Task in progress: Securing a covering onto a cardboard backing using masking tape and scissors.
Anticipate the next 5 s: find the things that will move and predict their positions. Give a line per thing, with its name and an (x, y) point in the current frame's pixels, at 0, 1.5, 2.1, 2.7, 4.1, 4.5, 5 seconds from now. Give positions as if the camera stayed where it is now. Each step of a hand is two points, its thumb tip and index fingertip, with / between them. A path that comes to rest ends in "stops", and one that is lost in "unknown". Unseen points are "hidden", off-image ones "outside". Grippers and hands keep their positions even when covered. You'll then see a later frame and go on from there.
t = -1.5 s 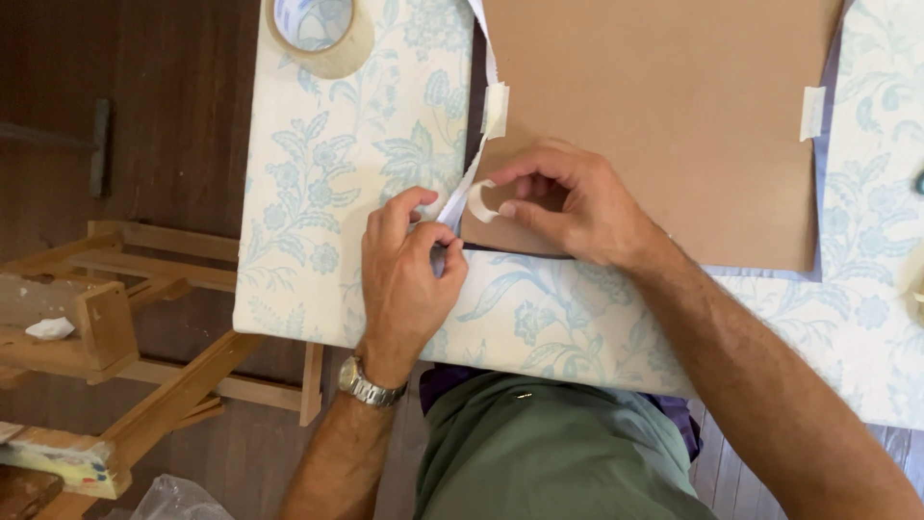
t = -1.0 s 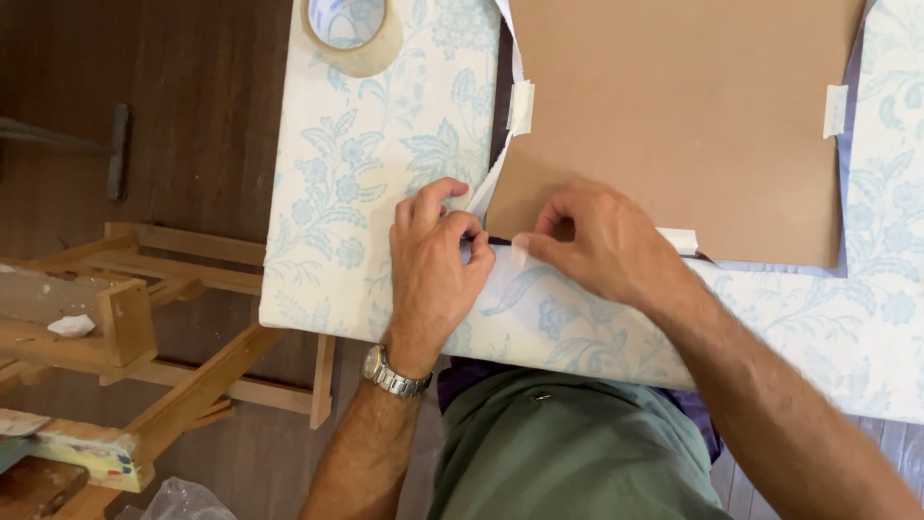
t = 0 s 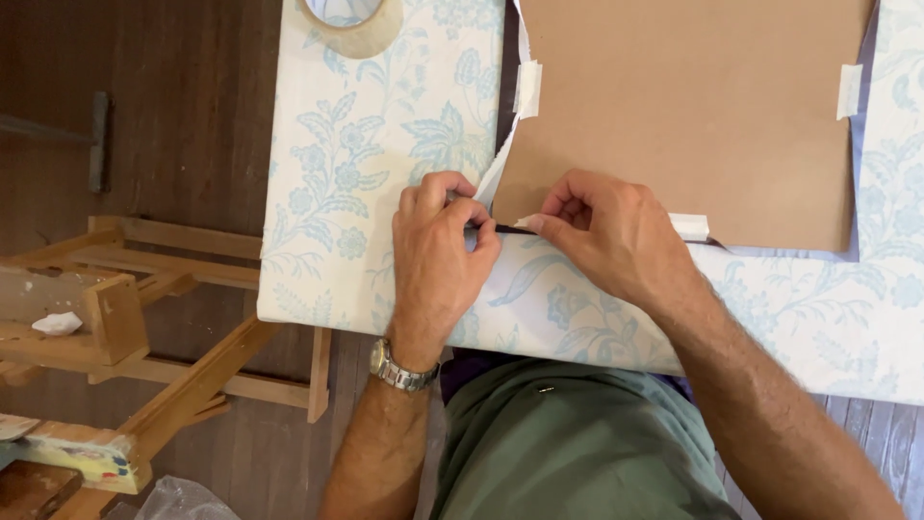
left hand: (486, 227)/(477, 231) (483, 225)/(475, 230) (483, 226)/(475, 225) (512, 230)/(494, 226) (509, 212)/(494, 215) (495, 197)/(484, 158) (487, 176)/(487, 158)
right hand: (537, 227)/(549, 224) (527, 235)/(570, 201) (539, 235)/(547, 225) (539, 236)/(551, 227) (532, 218)/(555, 207) (543, 211)/(568, 188) (499, 210)/(524, 187)

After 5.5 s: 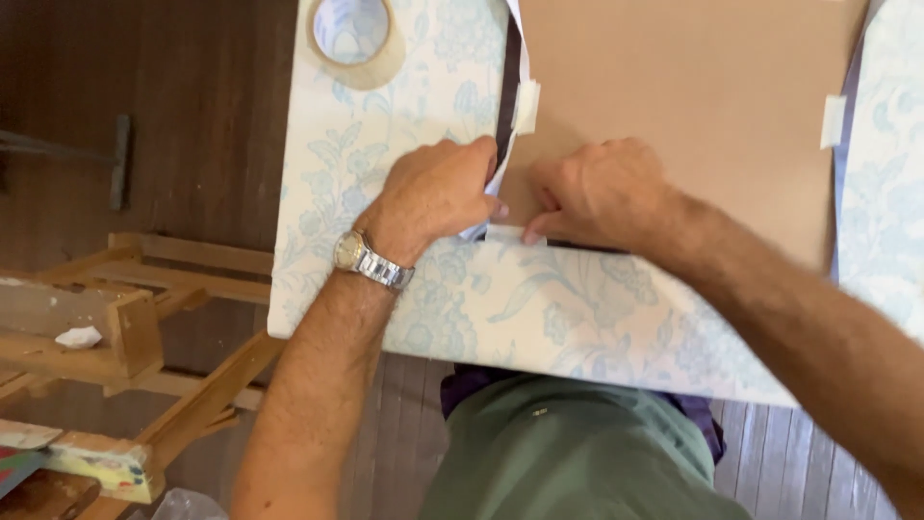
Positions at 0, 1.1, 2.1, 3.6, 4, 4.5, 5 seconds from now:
cream masking tape roll: outside outside outside (883, 372) outside stops
strip of masking tape: hidden hidden hidden (511, 211) (631, 321) (724, 336) outside
left hand: (497, 201)/(481, 181) (483, 243)/(481, 218) (558, 254)/(560, 243) (497, 228)/(496, 228) (689, 333)/(676, 325) (712, 337)/(708, 327) (727, 286)/(734, 273)
right hand: (529, 232)/(554, 204) (528, 210)/(540, 202) outside (836, 389)/(835, 420) (816, 371)/(845, 319) (737, 351)/(742, 348) (848, 320)/outside

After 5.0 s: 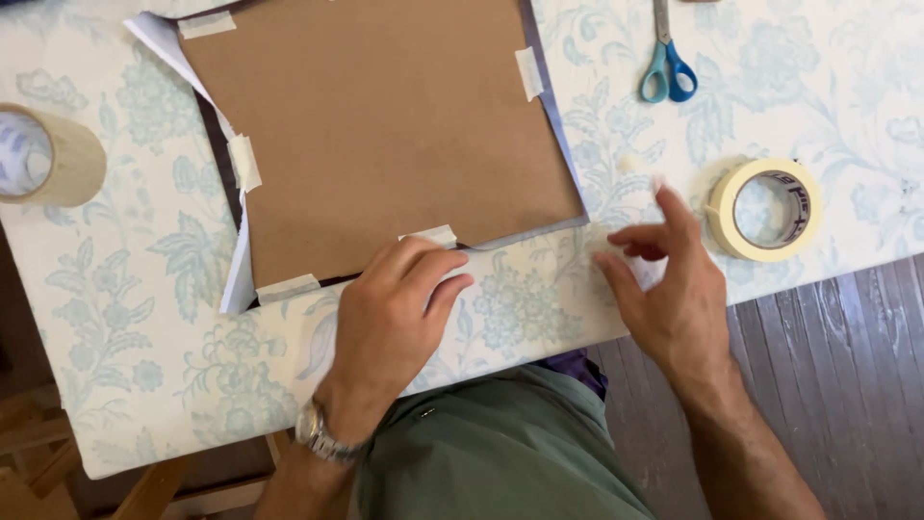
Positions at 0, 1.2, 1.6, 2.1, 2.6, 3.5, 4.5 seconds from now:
cardboard backing with dark covering: (387, 127) (387, 127) (387, 127) (397, 141) (392, 107) outside (370, 24)
strip of masking tape: (642, 172) (645, 109) (640, 111) (650, 160) outside outside outside
left hand: (467, 271)/(465, 257) (556, 243)/(557, 205) (516, 255)/(527, 216) (447, 289)/(461, 279) (418, 167)/(421, 171) outside outside/(477, 21)
right hand: (595, 253)/(658, 192) (605, 209)/(660, 130) (603, 209)/(653, 128) (608, 269)/(656, 179) (796, 191)/outside outside outside

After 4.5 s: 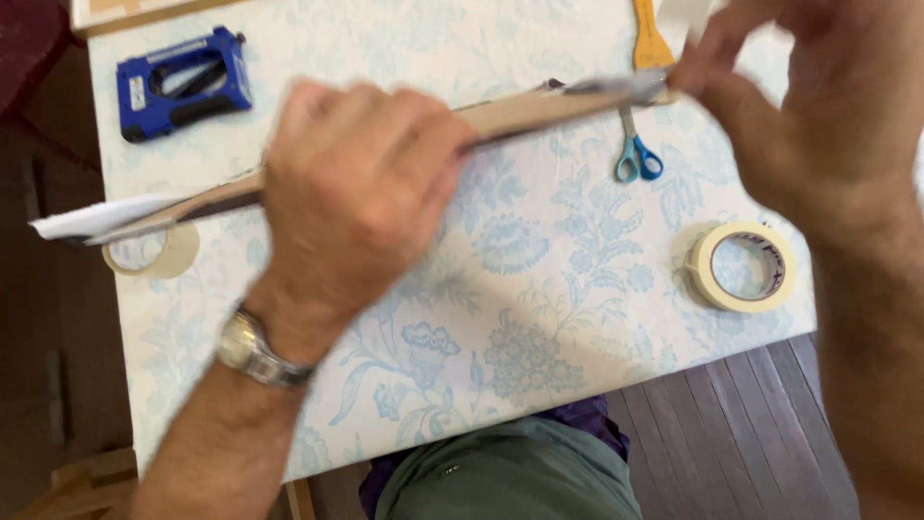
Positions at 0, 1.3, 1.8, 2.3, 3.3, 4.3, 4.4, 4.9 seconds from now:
cardboard backing with dark covering: (390, 144) (463, 207) stops
strip of masking tape: (687, 12) (640, 195) (557, 323) (572, 315) (602, 315) (608, 313) (605, 319) (601, 310)
left hand: (483, 128)/(450, 143) (576, 269)/(604, 249) (596, 264)/(607, 273) (598, 261)/(605, 278) (578, 322)/(604, 266) (617, 301)/(599, 285) (615, 312)/(604, 284) (585, 312)/(601, 280)
right hand: (649, 105)/(709, 53) (614, 270)/(663, 206) (593, 344)/(590, 307) (618, 348)/(588, 300) (659, 343)/(658, 301) (563, 384)/(577, 332) (567, 386)/(578, 338) (568, 379)/(591, 320)

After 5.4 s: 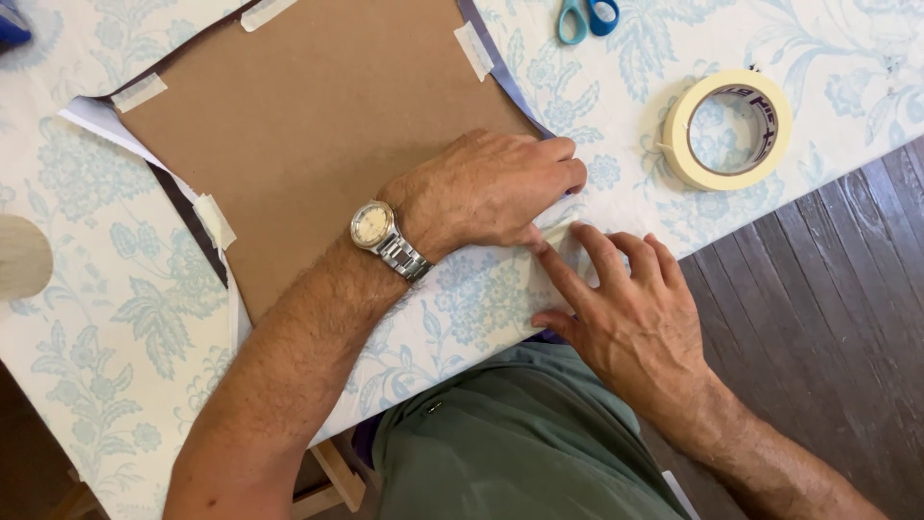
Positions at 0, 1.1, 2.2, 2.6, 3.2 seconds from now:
left hand: (539, 251)/(562, 191) (610, 163)/(600, 175) (602, 171)/(595, 182) (587, 188)/(610, 151) (542, 225)/(542, 230)

